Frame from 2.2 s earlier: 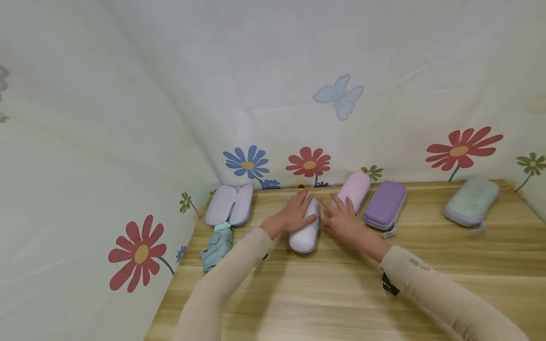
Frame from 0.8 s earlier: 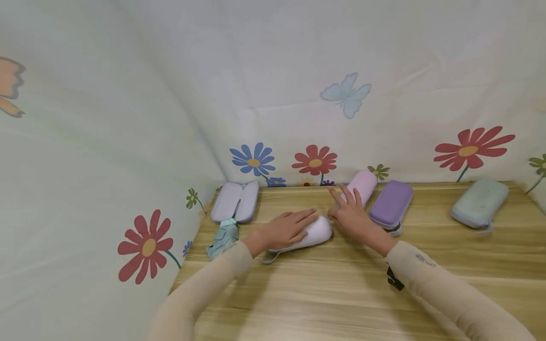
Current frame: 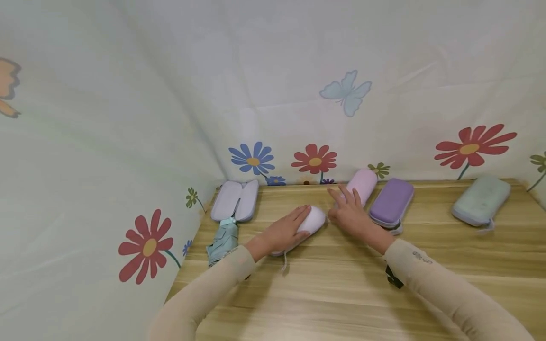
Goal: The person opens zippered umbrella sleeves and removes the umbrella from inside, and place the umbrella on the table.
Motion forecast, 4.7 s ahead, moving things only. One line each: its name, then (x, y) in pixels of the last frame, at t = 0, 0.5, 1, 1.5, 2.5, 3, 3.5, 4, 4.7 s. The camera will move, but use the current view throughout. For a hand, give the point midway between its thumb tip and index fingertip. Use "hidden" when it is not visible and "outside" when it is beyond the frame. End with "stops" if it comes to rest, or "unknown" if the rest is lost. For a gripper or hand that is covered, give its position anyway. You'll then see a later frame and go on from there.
pale lavender rounded zip case: (300, 230) (302, 229) (304, 226) (304, 226) (304, 226) (303, 225) (301, 225) (305, 220) (308, 214)
left hand: (304, 218) (301, 208) (302, 203) (301, 203) (309, 210) (305, 207) (303, 208) (310, 229) (317, 228)
right hand: (324, 217) (318, 217) (316, 222) (316, 222) (317, 227) (313, 231) (326, 204) (331, 200) (328, 204)

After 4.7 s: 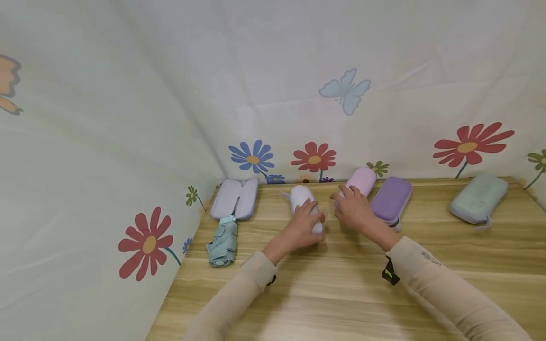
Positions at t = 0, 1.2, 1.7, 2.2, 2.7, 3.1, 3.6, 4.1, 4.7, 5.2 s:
pale lavender rounded zip case: (307, 212) (309, 207) (300, 208) stops
left hand: (317, 225) (303, 208) (289, 220) (290, 215) (287, 212) stops
right hand: (328, 202) (318, 208) (318, 207) (309, 199) (303, 198) (301, 197) (299, 203) (303, 196) (303, 197) (305, 191)

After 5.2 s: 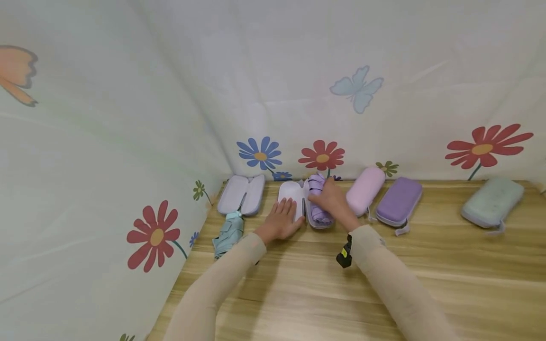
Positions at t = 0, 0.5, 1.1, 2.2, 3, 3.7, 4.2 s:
pale lavender rounded zip case: (304, 204) (298, 196) (300, 190) stops
folded purple umbrella: (318, 200) (317, 203) (321, 245) (303, 236) stops
dark purple flat zip case: (399, 202) (399, 202) (399, 202) (399, 202) (399, 202) (403, 195) (408, 193)
left hand: (294, 207) (293, 200) (293, 194) (293, 194) (303, 186) (358, 199) (364, 192)
right hand: (312, 189) (308, 194) (309, 229) (294, 222) (328, 216) (374, 212) (377, 209)

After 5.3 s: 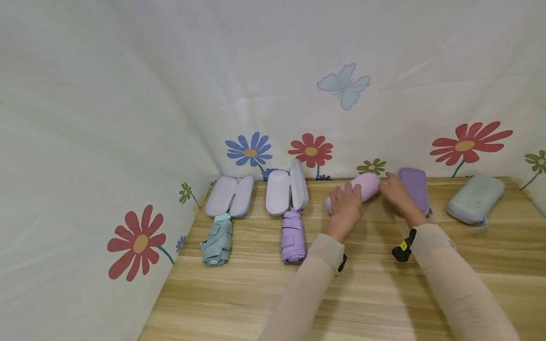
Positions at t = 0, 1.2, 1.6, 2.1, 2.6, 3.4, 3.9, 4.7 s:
pink rounded zip case: (354, 192) (358, 213) (357, 214) (358, 211) (354, 205) (353, 204) (355, 210) (356, 214)
left hand: (350, 197) (354, 200) (356, 201) (357, 202) (358, 205) (352, 193) (358, 203) (359, 209)
right hand: (377, 177) (374, 174) (372, 174) (376, 174) (377, 175) (378, 190) (378, 202) (375, 209)

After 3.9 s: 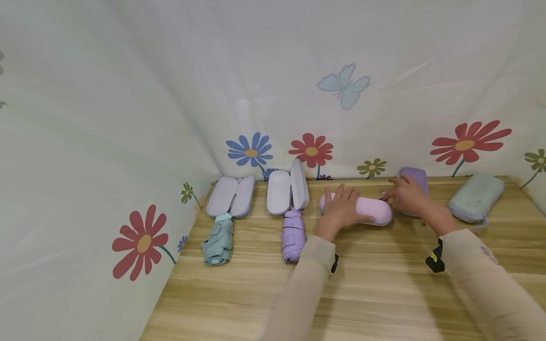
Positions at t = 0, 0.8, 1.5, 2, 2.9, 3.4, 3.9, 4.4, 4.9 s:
left hand: (359, 203) (359, 208) (357, 201) (354, 196) (360, 198) (359, 193) (362, 191) (367, 198) (363, 195)
right hand: (378, 202) (375, 209) (387, 209) (387, 207) (377, 193) (376, 204) (375, 212) (375, 207) (378, 212)

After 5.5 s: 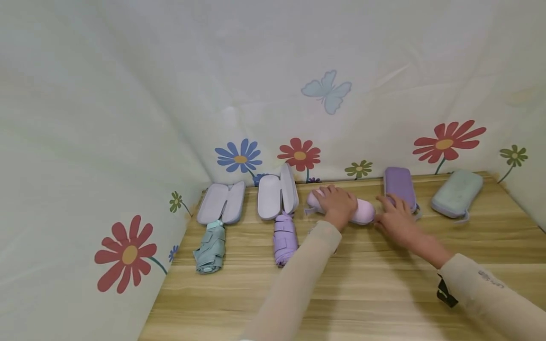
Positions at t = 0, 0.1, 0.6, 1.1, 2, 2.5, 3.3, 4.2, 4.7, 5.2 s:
pink rounded zip case: (342, 207) (342, 206) (347, 214) (348, 213) (349, 211) (349, 211) (348, 210) (345, 204) (348, 197) (347, 197)
left hand: (334, 189) (336, 190) (351, 203) (352, 203) (347, 195) (347, 195) (347, 196) (359, 198) (358, 201) (354, 195)
right hand: (367, 223) (366, 222) (370, 200) (364, 195) (358, 213) (354, 220) (355, 217) (379, 186) (378, 187) (366, 194)

